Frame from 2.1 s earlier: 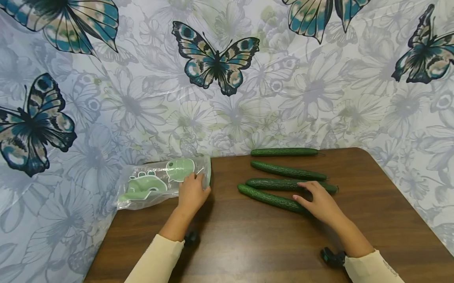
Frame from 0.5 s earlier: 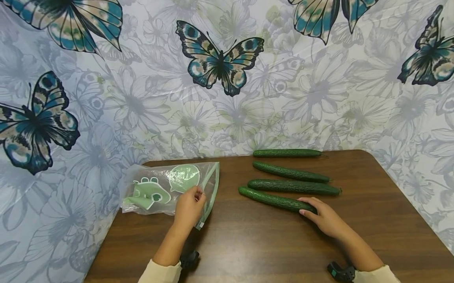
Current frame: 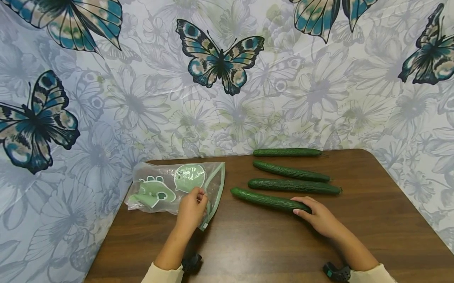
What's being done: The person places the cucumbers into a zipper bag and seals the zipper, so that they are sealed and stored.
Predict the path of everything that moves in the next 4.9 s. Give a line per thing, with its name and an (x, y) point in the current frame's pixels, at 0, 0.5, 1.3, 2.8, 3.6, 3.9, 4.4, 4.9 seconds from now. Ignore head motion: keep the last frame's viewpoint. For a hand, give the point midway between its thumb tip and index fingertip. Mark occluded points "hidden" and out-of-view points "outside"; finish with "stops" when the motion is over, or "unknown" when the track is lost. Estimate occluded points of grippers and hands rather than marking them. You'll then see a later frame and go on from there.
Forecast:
clear zipper bag with green print: (176, 189) (182, 190) (190, 190) (200, 194) (203, 197) (203, 196) (202, 197) (198, 200)
long green cucumber: (271, 201) (263, 203) (252, 204) (234, 203) (221, 203) (221, 203) (220, 202) (209, 205)
left hand: (200, 195) (206, 197) (214, 197) (225, 202) stops
right hand: (286, 204) (278, 204) (266, 204) (246, 203) (237, 201) (237, 201) (238, 199) (230, 200)

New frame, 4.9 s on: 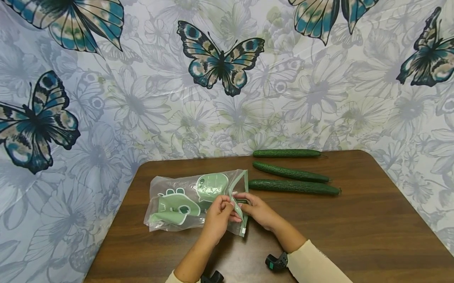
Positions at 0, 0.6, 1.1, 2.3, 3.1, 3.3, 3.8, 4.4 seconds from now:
right hand: (230, 201) (227, 211) (227, 212) (245, 188) (272, 181) (278, 181) (292, 178) (307, 178)

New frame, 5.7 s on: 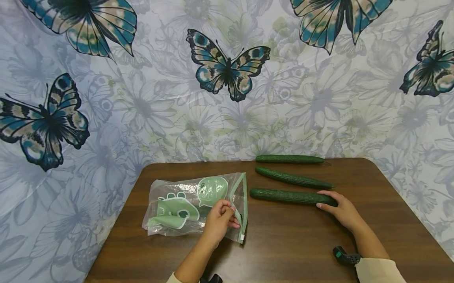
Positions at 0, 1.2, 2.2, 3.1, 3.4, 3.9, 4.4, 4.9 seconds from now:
long green cucumber: (294, 197) (288, 196) (271, 202) (250, 204) (244, 204) (245, 206) (239, 202) (226, 201)
right hand: (310, 197) (305, 197) (285, 200) (265, 201) (260, 201) (263, 205) (256, 201) (242, 200)

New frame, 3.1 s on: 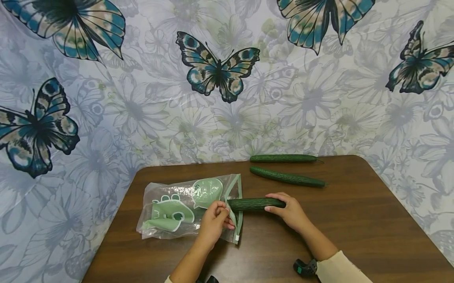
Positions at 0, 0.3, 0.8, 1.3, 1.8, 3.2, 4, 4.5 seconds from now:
long green cucumber: (245, 204) (239, 205) (240, 207) (234, 203) (220, 203) (206, 201) (199, 203) (196, 204)
right hand: (260, 201) (255, 201) (258, 204) (250, 201) (237, 200) (225, 196) (223, 200) (222, 203)

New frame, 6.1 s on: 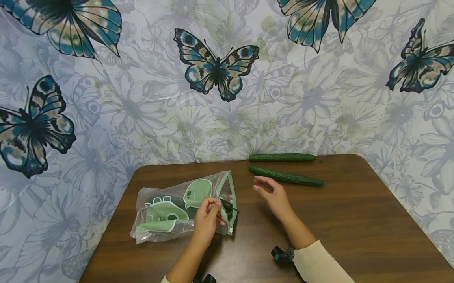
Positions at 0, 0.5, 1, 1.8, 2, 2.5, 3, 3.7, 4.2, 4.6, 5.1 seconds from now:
long green cucumber: (286, 178) (286, 178) (286, 178) (286, 177) (285, 177) (284, 176) (284, 177) (283, 185) (279, 193) (274, 202) (267, 201)
right hand: (249, 182) (265, 177) (277, 175) (298, 173) (298, 174) (296, 178) (295, 180) (296, 188) (293, 195) (288, 202) (282, 203)

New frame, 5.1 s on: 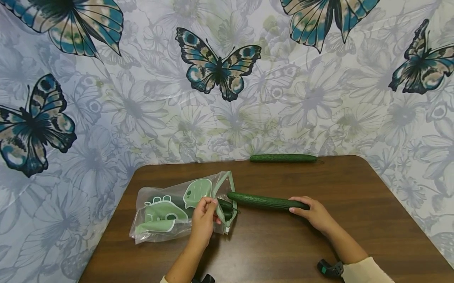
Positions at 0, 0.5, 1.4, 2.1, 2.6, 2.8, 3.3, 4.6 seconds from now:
long green cucumber: (268, 202) (260, 202) (240, 196) (236, 194) (237, 195) (234, 194) (223, 194) (209, 192)
right hand: (283, 203) (274, 202) (252, 196) (249, 193) (250, 193) (248, 192) (237, 192) (226, 192)

